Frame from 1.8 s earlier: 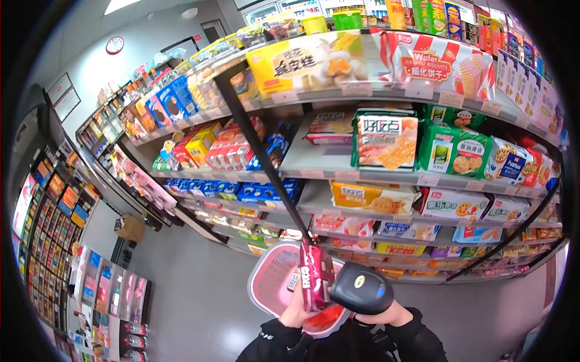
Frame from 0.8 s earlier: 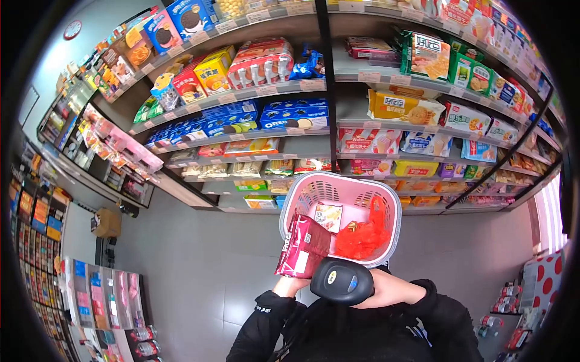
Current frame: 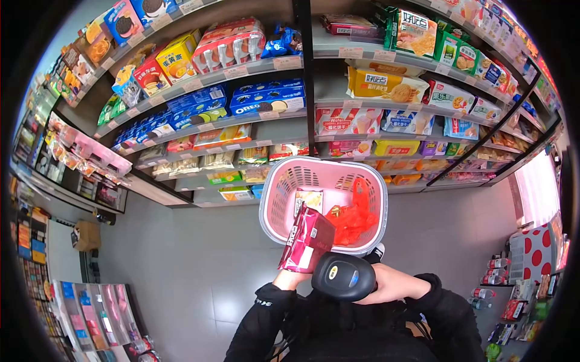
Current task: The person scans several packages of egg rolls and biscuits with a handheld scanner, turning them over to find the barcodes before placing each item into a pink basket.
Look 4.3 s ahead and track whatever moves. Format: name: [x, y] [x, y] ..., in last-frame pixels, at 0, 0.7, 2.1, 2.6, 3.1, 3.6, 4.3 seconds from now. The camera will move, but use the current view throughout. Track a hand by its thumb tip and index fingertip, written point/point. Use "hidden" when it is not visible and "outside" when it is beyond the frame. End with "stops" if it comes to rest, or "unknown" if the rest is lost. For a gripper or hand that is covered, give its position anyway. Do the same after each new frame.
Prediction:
black handheld barcode scanner: [343, 277] [355, 270] [367, 192] [340, 169] [365, 167] [395, 145] [440, 145]
maroon egg roll package: [307, 241] [314, 241] [334, 223] [313, 196] [308, 201] [317, 195] [317, 195]
left hand: [292, 248]/[307, 244] [311, 247]/[322, 240] [323, 236]/[318, 228] [315, 209]/[312, 207] [312, 213]/[312, 211] [368, 80]/[366, 76] [338, 18]/[331, 25]
right hand: [358, 304]/[346, 283] [369, 295]/[357, 274] [372, 207]/[365, 204] [344, 174]/[341, 179] [374, 176]/[367, 177] [406, 162]/[396, 161] [449, 165]/[436, 158]

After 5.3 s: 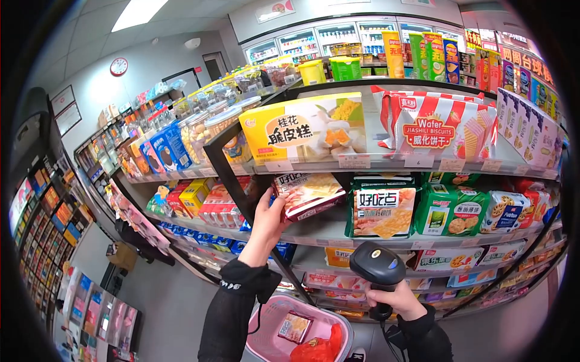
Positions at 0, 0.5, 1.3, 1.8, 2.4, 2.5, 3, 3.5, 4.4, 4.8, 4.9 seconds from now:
black handheld barcode scanner: [378, 267] [365, 235] [383, 205] [343, 264] [273, 356] [264, 360] outside outside outside outside outside
maroon egg roll package: [310, 194] [299, 209] [306, 218] [292, 263] [276, 333] [269, 342] [222, 355] [228, 361] [240, 361] [250, 355] [253, 353]
green and white biscuit package: [382, 211] [382, 211] [393, 197] [383, 207] stops
left hand: [282, 196]/[277, 187] [275, 220]/[266, 207] [276, 228]/[271, 213] [272, 280]/[269, 258] [263, 335]/[277, 336] [265, 345]/[275, 343] [226, 353]/[243, 355] [231, 355]/[246, 353] outside/[263, 359] outside/[268, 355] [264, 358]/[274, 351]
right hand: [370, 294]/[365, 280] [362, 266]/[358, 241] [381, 234]/[371, 209] [343, 296]/[330, 260] outside/[268, 356] outside/[259, 359] outside outside outside outside outside

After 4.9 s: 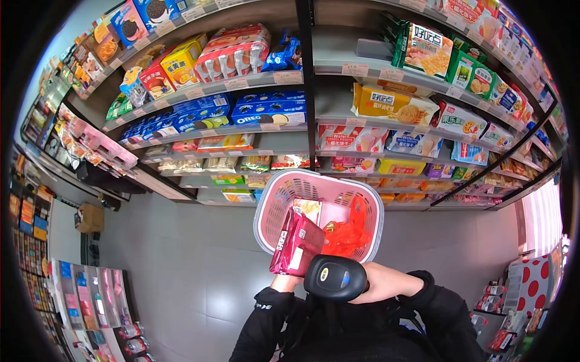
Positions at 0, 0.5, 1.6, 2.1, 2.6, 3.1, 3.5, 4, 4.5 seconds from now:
black handheld barcode scanner: [336, 278] [360, 232] [348, 226] [351, 230] [352, 230] [357, 199] [343, 199] [315, 192] [313, 194]
maroon egg roll package: [297, 244] [319, 219] [313, 222] [315, 221] [311, 226] [321, 224] [319, 220] [304, 215] [303, 213]
left hand: [319, 243]/[326, 230] [338, 228]/[342, 215] [324, 250]/[321, 232] [327, 242]/[326, 227] [317, 240]/[320, 230] [303, 221]/[316, 222] [306, 226]/[304, 222] [302, 229]/[301, 225] [302, 224]/[301, 221]
right hand: [351, 301]/[338, 280] [378, 251]/[365, 236] [363, 245]/[349, 229] [364, 251]/[354, 236] [365, 253]/[355, 238] [361, 220]/[351, 212] [343, 207]/[340, 208] [319, 195]/[318, 201] [315, 198]/[314, 202]

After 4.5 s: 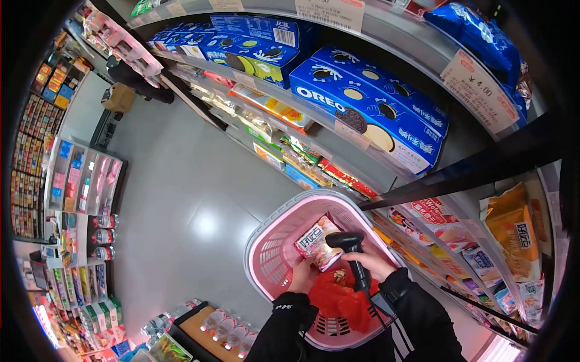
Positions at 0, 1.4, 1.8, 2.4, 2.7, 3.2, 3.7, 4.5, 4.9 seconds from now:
black handheld barcode scanner: [347, 244] outside outside outside outside hidden hidden hidden hidden
left hand: [312, 255]/[314, 249] [285, 361]/[297, 351] unknown
right hand: [345, 255]/[341, 252] outside unknown

